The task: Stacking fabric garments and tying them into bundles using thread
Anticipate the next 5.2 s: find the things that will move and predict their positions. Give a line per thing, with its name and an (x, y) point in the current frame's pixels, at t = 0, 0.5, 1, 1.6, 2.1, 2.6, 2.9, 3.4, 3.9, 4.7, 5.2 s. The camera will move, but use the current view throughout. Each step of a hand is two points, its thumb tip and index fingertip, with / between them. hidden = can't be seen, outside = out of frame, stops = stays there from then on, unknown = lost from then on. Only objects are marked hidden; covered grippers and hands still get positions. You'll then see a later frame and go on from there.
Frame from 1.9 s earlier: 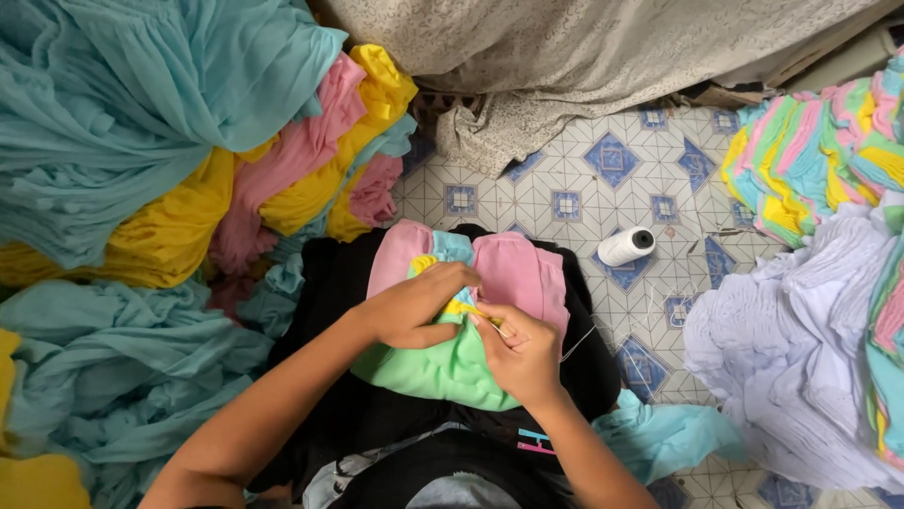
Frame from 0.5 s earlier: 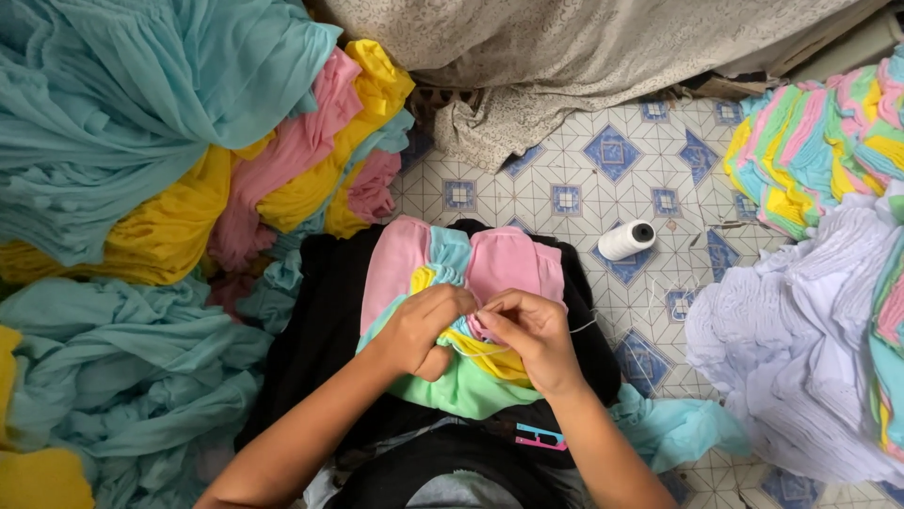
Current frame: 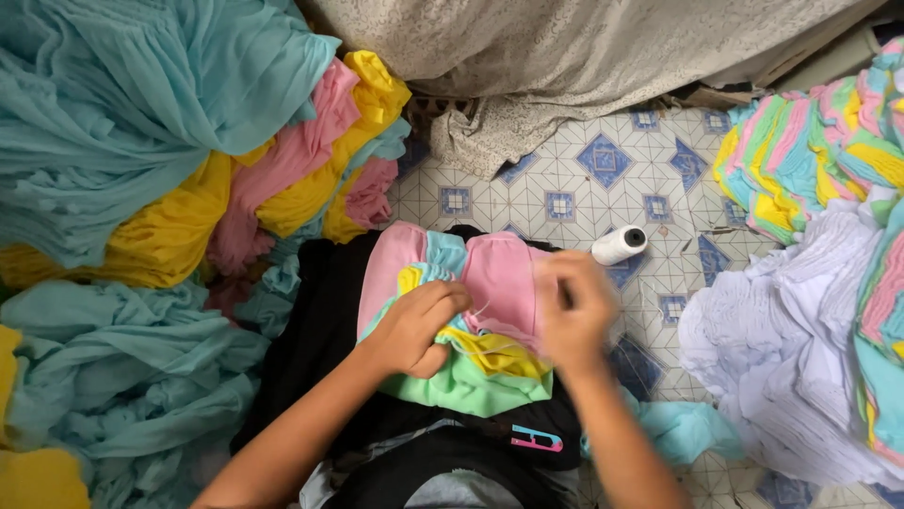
white thread with needle: (487, 307) (473, 297) (472, 297) (483, 307) (519, 340) (547, 366) (482, 322) (579, 300) (583, 352) (489, 324) (491, 310)
left hand: (441, 335)/(474, 301) (442, 327)/(472, 289) (443, 326)/(474, 289) (435, 333)/(470, 298) (419, 330)/(450, 302) (433, 321)/(460, 287) (447, 328)/(472, 297) (437, 336)/(457, 299) (448, 326)/(471, 295) (458, 334)/(480, 305) (455, 336)/(473, 300)
right hand: (539, 264)/(539, 269) (470, 301)/(474, 309) (474, 307)/(478, 312) (516, 313)/(508, 304) unknown

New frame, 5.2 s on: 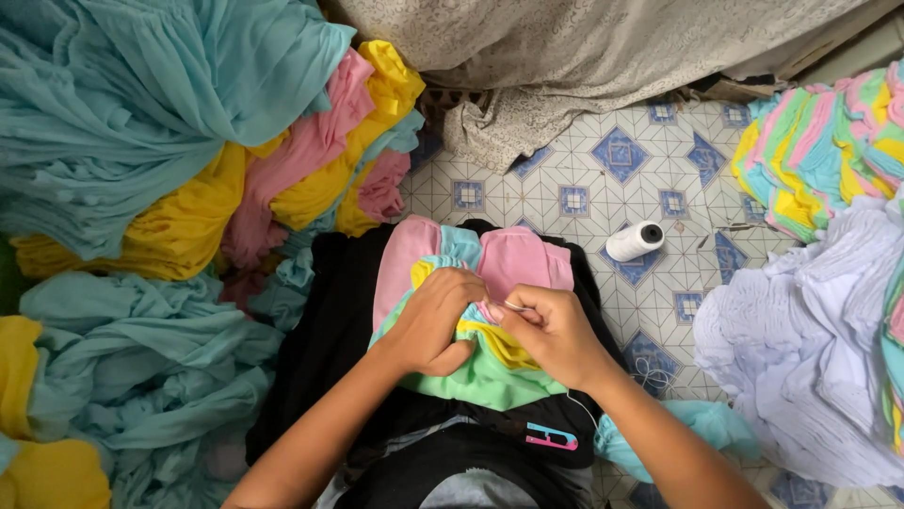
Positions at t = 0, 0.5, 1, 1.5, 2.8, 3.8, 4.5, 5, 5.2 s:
white thread with needle: (508, 307) (516, 312) (517, 317) (533, 313) (517, 281) (498, 287) (495, 288) (552, 279) (568, 298)
left hand: (471, 332)/(491, 296) (495, 339)/(493, 306) (494, 347)/(499, 316) (491, 344)/(500, 313) (492, 320)/(504, 289) (482, 321)/(497, 296) (480, 311)/(492, 286) (480, 310)/(491, 278) (479, 310)/(491, 287)
right hand: (495, 316)/(514, 338) (499, 314)/(534, 335) (519, 314)/(560, 339) (504, 313)/(567, 339) (522, 287)/(517, 283) (498, 299)/(489, 296) (495, 294)/(493, 289) (710, 287)/(695, 282) unknown

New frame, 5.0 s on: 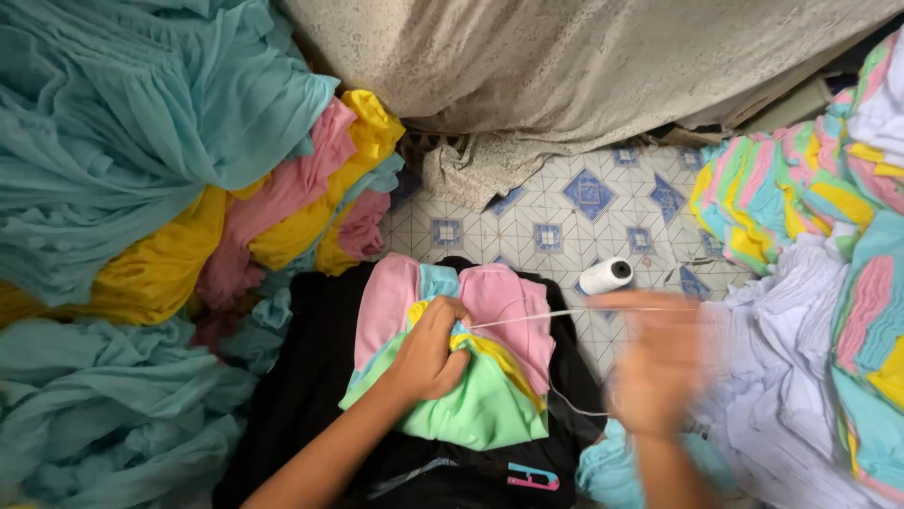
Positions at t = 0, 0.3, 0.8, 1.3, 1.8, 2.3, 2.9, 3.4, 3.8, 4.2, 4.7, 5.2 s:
white thread with needle: (530, 317) (546, 334) (573, 363) (568, 374) (495, 339) (515, 332) (527, 363) (580, 332) (539, 340) (487, 351) (483, 356) (480, 342)
left hand: (461, 350)/(471, 318) (460, 349)/(471, 326) (466, 350)/(474, 327) (466, 347)/(474, 325) (468, 353)/(474, 331) (470, 356)/(475, 334) (470, 361)/(478, 339) (470, 369)/(480, 349) (469, 370)/(479, 350) (473, 368)/(478, 341) (472, 361)/(479, 341) (466, 359)/(477, 337)

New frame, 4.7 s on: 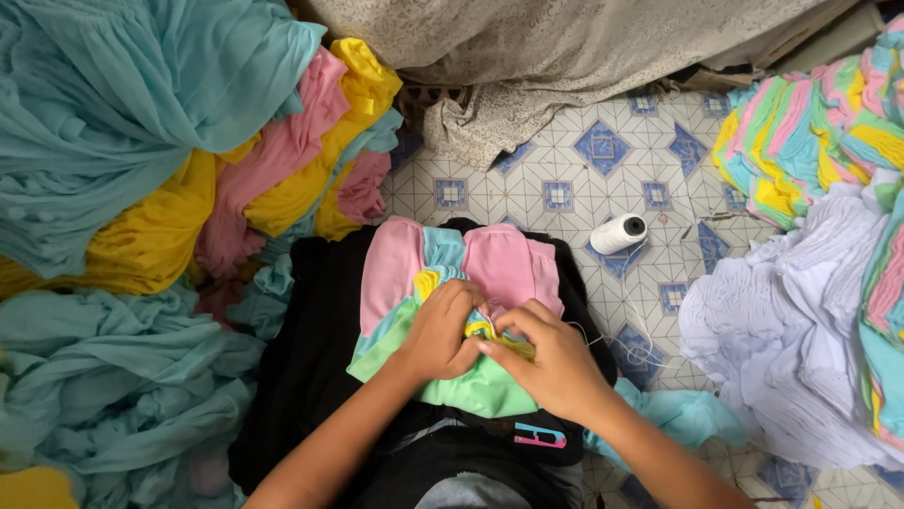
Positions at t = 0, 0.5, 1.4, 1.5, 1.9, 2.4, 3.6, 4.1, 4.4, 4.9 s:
white thread with needle: (490, 324) (487, 310) (489, 312) (489, 311) (544, 276) (546, 283) (517, 309) (508, 306) stops
pink and blue thread snips: (538, 436) (538, 436) (538, 436) (538, 436) (538, 436) (538, 436) (568, 440) (497, 336) (487, 332) (483, 332)
left hand: (479, 329)/(486, 309) (472, 327)/(484, 305) (472, 328)/(485, 305) (473, 328)/(484, 305) (472, 332)/(483, 309) (477, 343)/(479, 327) (465, 311)/(464, 316) (459, 302)/(462, 309) (462, 303)/(467, 308) (472, 312)/(478, 314)
right hand: (490, 344)/(492, 333) (486, 328)/(490, 322) (499, 312)/(489, 320) (498, 315)/(488, 323) (640, 244)/(631, 237) (621, 237)/(612, 230) (563, 445)/(539, 417) (483, 349)/(488, 338) (475, 341)/(479, 325) (465, 332)/(469, 347)

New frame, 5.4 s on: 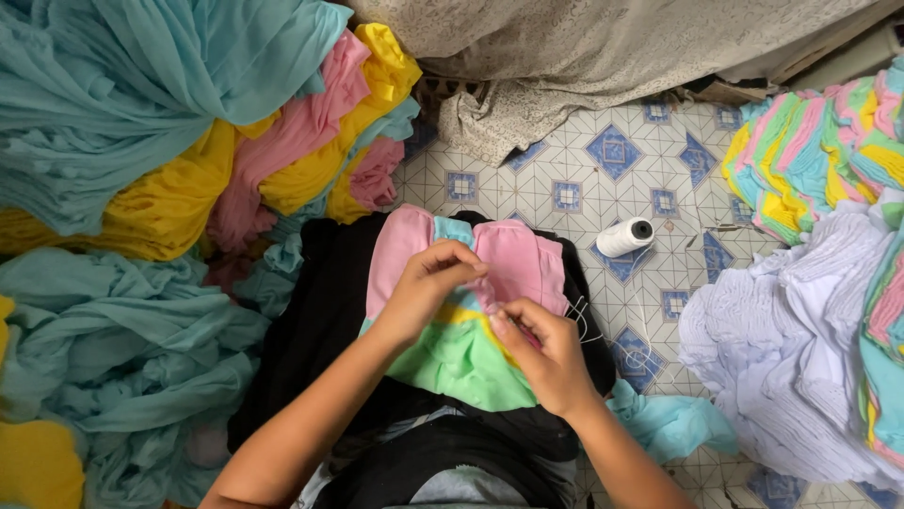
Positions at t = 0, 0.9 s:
white thread with needle: (492, 286) (544, 316)
pink and blue thread snips: (523, 328) (572, 336)
left hand: (483, 274)/(487, 271) (536, 338)/(541, 328)
right hand: (492, 324)/(489, 326) (544, 349)/(536, 338)

